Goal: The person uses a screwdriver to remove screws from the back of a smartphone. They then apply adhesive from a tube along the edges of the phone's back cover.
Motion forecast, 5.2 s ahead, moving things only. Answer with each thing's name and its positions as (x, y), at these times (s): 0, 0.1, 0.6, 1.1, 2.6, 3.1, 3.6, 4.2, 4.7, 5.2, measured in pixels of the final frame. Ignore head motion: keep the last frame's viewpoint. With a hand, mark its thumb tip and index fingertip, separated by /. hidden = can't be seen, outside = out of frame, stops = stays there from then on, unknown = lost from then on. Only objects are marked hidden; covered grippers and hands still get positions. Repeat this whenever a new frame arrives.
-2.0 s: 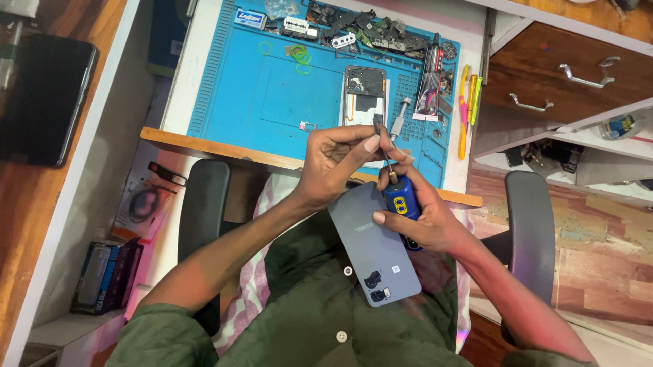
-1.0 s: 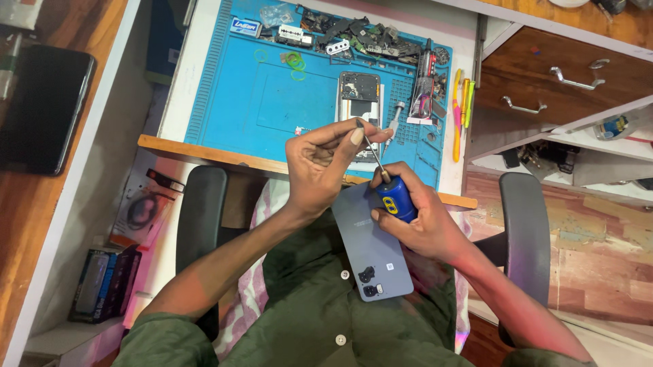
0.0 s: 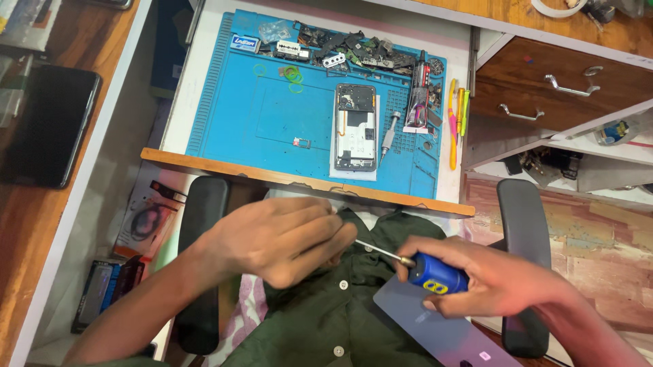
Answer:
blue electric screwdriver: (433, 273) (433, 279) (498, 250) (462, 270) hidden hidden hidden hidden hidden hidden
grey phone back cover: (444, 331) (441, 332) (476, 306) (448, 323) (251, 62) (281, 102) (333, 165) (328, 156) (341, 169) (331, 169)
black and red adhesive tube: (418, 98) (418, 98) (418, 98) (418, 98) (418, 98) (418, 98) (418, 98) (420, 79) (369, 117) (356, 115)
small black tube cap: (422, 56) (422, 56) (422, 56) (422, 56) (422, 56) (422, 56) (422, 56) (435, 32) (362, 109) hidden
left hand: (337, 235)/(349, 223) (336, 245)/(341, 231) (355, 179)/(369, 162) (490, 160)/(534, 116) (256, 60)/(247, 54) (274, 93)/(265, 79) (337, 144)/(352, 129) (327, 121)/(355, 133) (343, 144)/(359, 129) (330, 144)/(356, 154)
right hand: (428, 309)/(403, 278) (436, 315)/(406, 288) (483, 284)/(468, 249) (449, 303)/(434, 271) unknown

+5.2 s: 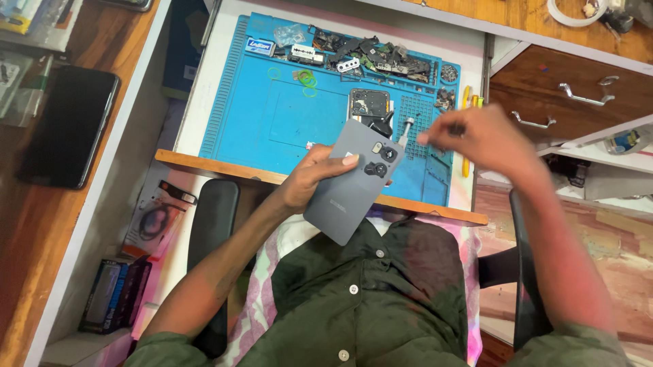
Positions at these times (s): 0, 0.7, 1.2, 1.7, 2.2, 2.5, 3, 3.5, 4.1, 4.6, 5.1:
grey phone back cover: (353, 182) (386, 170) (350, 179) (368, 199) (356, 187) (356, 187) (358, 187) stops
black and red adhesive tube: (382, 128) (455, 125) (515, 122) (435, 193) (419, 191) (403, 206) (390, 209) (393, 208) (396, 209) (404, 207) (401, 210)
left hand: (353, 157)/(379, 167) (365, 146)/(399, 135) (362, 164)/(368, 112) (368, 179)/(352, 110) (364, 162)/(362, 115) (363, 168)/(373, 115) (368, 168)/(376, 119) (367, 171)/(376, 122) stops
right hand: (424, 138)/(429, 139) (394, 183)/(387, 156) (559, 129)/(521, 125) (494, 203)/(427, 159) (455, 209)/(414, 158) (429, 223)/(394, 168) (405, 220)/(384, 174) (406, 221)/(384, 171) (414, 223)/(389, 174) (423, 219)/(393, 173) (425, 221)/(396, 175)

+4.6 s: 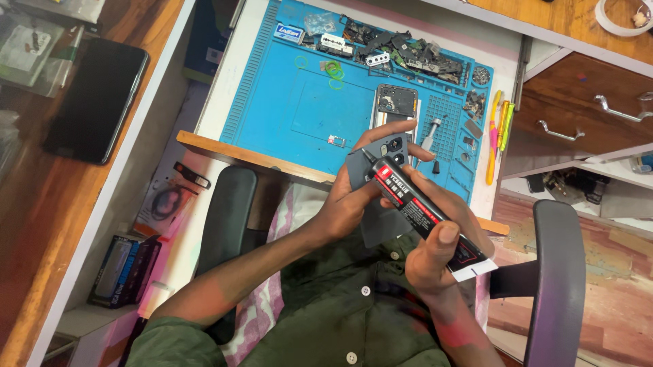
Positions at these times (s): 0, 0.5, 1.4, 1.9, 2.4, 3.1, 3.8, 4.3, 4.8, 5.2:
grey phone back cover: (382, 191) (382, 190) (381, 191) (381, 192) (383, 192) (383, 193) (380, 181) (397, 179) (401, 196) (381, 169)
black and red adhesive tube: (426, 212) (423, 215) (435, 210) (457, 204) (448, 210) (462, 207) (491, 189) (489, 163) (493, 162) (421, 212)
left hand: (396, 175)/(406, 126) (392, 174)/(406, 122) (398, 175)/(408, 123) (399, 172)/(408, 121) (400, 175)/(411, 123) (402, 175)/(412, 123) (389, 161)/(401, 116) (414, 207)/(380, 122) (388, 155)/(437, 143) (372, 139)/(420, 125)
right hand: (448, 227)/(417, 176) (450, 229)/(420, 178) (462, 223)/(433, 173) (482, 217)/(447, 167) (478, 221)/(440, 170) (488, 217)/(457, 169) (542, 205)/(494, 162) (537, 182)/(497, 147) (550, 172)/(497, 138) (459, 224)/(422, 179)

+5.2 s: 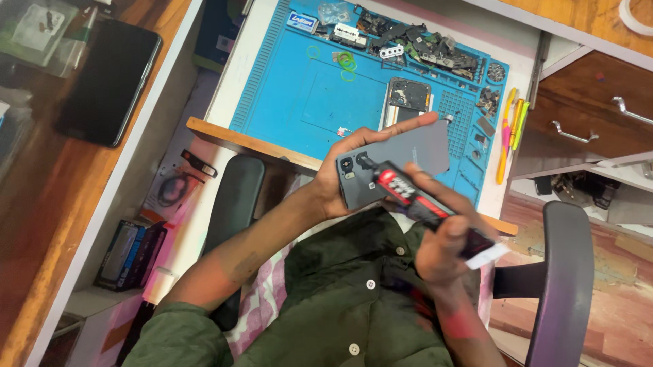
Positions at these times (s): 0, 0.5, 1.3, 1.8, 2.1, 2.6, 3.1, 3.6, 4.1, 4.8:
black and red adhesive tube: (433, 209) (405, 214) (408, 216) (412, 217) (420, 214) (420, 213) (422, 214) (436, 211) (434, 212) (441, 209)
right hand: (472, 221)/(435, 176) (418, 217)/(395, 183) (425, 221)/(401, 185) (429, 220)/(402, 185) (437, 219)/(412, 182) (444, 216)/(415, 181) (447, 217)/(418, 182) (456, 214)/(426, 182) (459, 214)/(427, 180) (463, 211)/(431, 177)

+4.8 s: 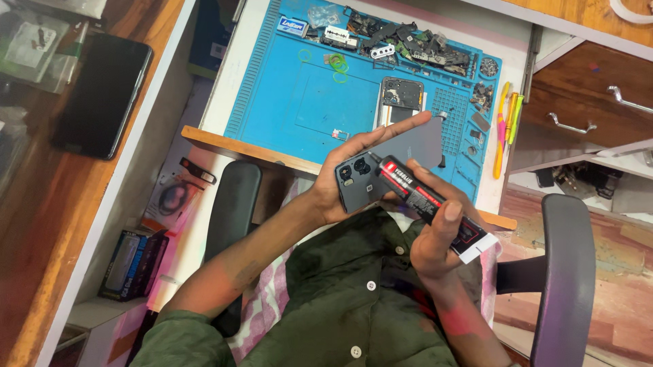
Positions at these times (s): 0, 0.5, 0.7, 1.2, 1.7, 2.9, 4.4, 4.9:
black and red adhesive tube: (432, 204) (432, 203) (434, 201) (438, 202) (447, 200) (446, 202) (460, 196) (472, 191)
right hand: (453, 205)/(421, 172) (455, 203)/(422, 172) (456, 201)/(423, 172) (461, 200)/(430, 169) (470, 198)/(436, 168) (472, 200)/(439, 170) (491, 195)/(456, 163) (496, 192)/(463, 162)

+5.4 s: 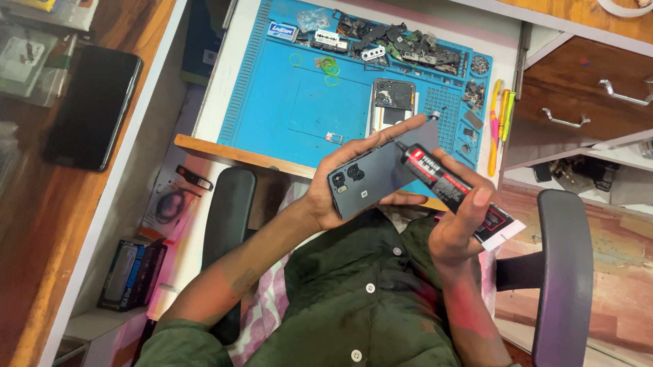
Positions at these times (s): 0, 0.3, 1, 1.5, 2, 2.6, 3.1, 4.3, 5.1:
grey phone back cover: (383, 168) (382, 169) (382, 169) (383, 169) (383, 168) (383, 169) (383, 169) (386, 171) (368, 162)
black and red adhesive tube: (457, 194) (460, 191) (469, 186) (475, 184) (471, 185) (478, 181) (483, 175) (485, 179) (508, 159)
left hand: (373, 132)/(422, 120) (373, 132)/(422, 119) (372, 133)/(419, 117) (372, 134)/(419, 118) (372, 135)/(419, 118) (373, 136)/(419, 118) (372, 136)/(420, 119) (374, 138)/(423, 121) (358, 143)/(385, 97)
right hand: (486, 192)/(452, 163) (488, 190)/(454, 159) (493, 185)/(459, 156) (497, 184)/(462, 157) (496, 182)/(465, 153) (502, 181)/(470, 150) (511, 174)/(477, 145) (514, 178)/(481, 145) (560, 164)/(513, 129)

